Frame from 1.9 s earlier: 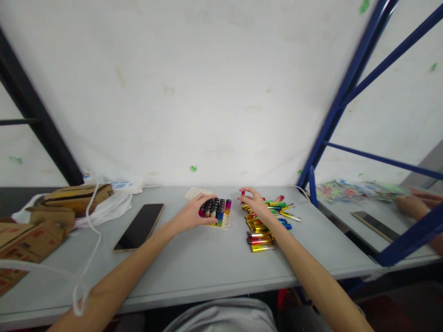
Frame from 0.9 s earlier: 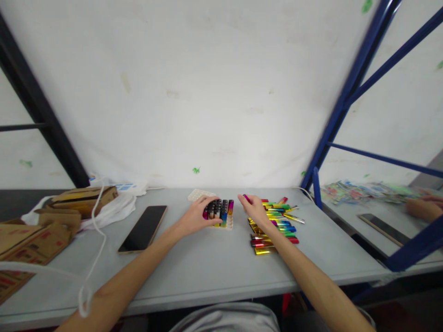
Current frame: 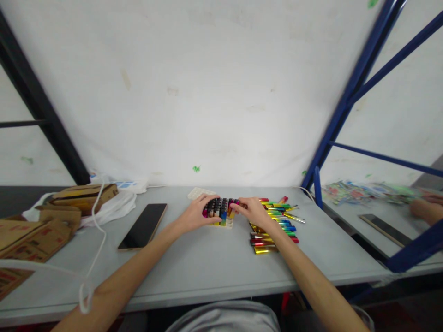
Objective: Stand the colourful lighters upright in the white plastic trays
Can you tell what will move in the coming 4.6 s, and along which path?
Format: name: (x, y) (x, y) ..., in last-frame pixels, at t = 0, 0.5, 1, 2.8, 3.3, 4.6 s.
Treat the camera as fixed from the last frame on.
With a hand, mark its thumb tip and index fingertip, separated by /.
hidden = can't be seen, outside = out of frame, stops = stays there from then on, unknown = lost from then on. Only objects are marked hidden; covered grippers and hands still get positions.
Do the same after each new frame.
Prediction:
gold lighter: hidden hidden hidden (246, 200) (246, 198) (233, 210)
right hand: (231, 204)/(241, 213) (230, 207)/(238, 213) (228, 210)/(236, 215) (245, 189)/(243, 201) (238, 193)/(245, 204) (231, 208)/(234, 213)

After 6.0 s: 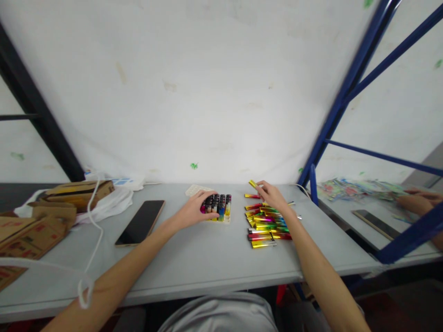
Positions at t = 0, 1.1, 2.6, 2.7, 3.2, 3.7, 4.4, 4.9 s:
green and gold lighter: (255, 186) (242, 200) (229, 209) stops
right hand: (256, 187)/(254, 188) (234, 196)/(242, 206) (228, 207)/(229, 203) (228, 209)/(228, 203) (256, 192)/(254, 191) (255, 198)/(253, 196) (240, 190)/(236, 189) (234, 194)/(243, 205)

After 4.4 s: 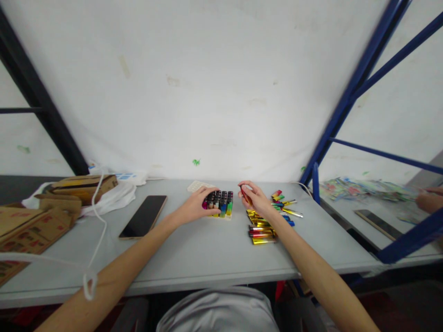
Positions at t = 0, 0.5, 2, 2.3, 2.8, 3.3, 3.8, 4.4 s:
white plastic tray with rows of lighters: (219, 211) (219, 211) (219, 211) (219, 211) (225, 208) (231, 189) stops
white plastic tray: (199, 186) (199, 186) (199, 186) (199, 186) (199, 186) (199, 186) (204, 193) (230, 204)
red and gold lighter: (245, 195) (247, 194) (230, 207) (230, 208) (235, 206) (241, 185) stops
left hand: (220, 211)/(220, 191) (220, 211)/(220, 190) (220, 211)/(220, 191) (220, 211)/(220, 191) (227, 207)/(226, 188) (236, 190)/(231, 172) (201, 201)/(199, 192) (223, 212)/(226, 198)
right hand: (242, 187)/(238, 186) (236, 191)/(245, 202) (229, 208)/(227, 201) (231, 209)/(227, 198) (246, 190)/(245, 179) (258, 193)/(258, 190) (267, 189)/(265, 186) (276, 190)/(281, 189)

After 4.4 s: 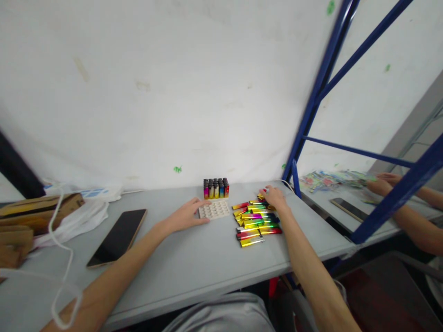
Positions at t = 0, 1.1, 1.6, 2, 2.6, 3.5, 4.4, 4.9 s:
green and gold lighter: hidden (256, 196) (252, 192) (235, 192) (232, 192) hidden (212, 199) (208, 198)
left hand: (209, 219)/(212, 204) (211, 226)/(209, 210) (211, 226)/(208, 209) (213, 224)/(209, 209) (213, 228)/(209, 209) (210, 224)/(207, 206) (214, 221)/(210, 199) (215, 222)/(211, 202)
right hand: (261, 189)/(266, 188) (251, 196)/(253, 195) (251, 191)/(253, 192) (235, 189)/(238, 194) (228, 189)/(233, 198) unknown

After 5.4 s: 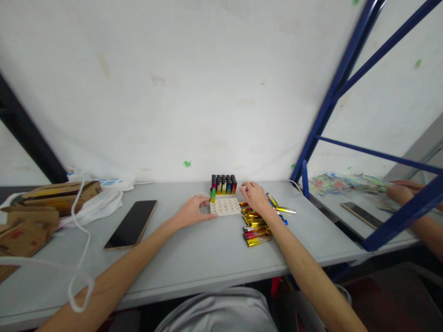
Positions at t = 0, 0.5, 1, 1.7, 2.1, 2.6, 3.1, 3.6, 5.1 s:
red and gold lighter: (249, 189) (250, 187) (244, 189) (233, 193) (226, 205) (220, 202) (218, 201) stops
right hand: (240, 190)/(241, 188) (251, 189)/(249, 187) unknown

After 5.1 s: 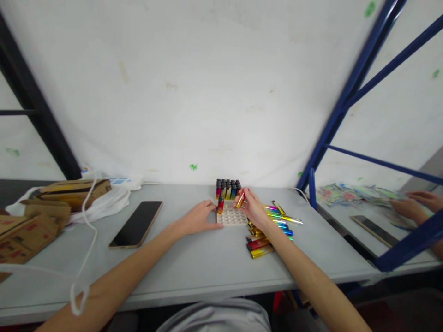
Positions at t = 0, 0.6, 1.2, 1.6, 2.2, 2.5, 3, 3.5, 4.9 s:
red and gold lighter: (239, 198) (243, 200) (233, 203) (226, 207) (220, 210) stops
green and gold lighter: hidden hidden hidden hidden hidden hidden (261, 214) (252, 197) hidden
right hand: (245, 188)/(240, 195) (235, 197)/(239, 208) (228, 202)/(232, 209) (224, 206)/(228, 213) (231, 204)/(234, 209) (254, 211)/(253, 206) (260, 221)/(255, 217) (252, 197)/(254, 196) unknown

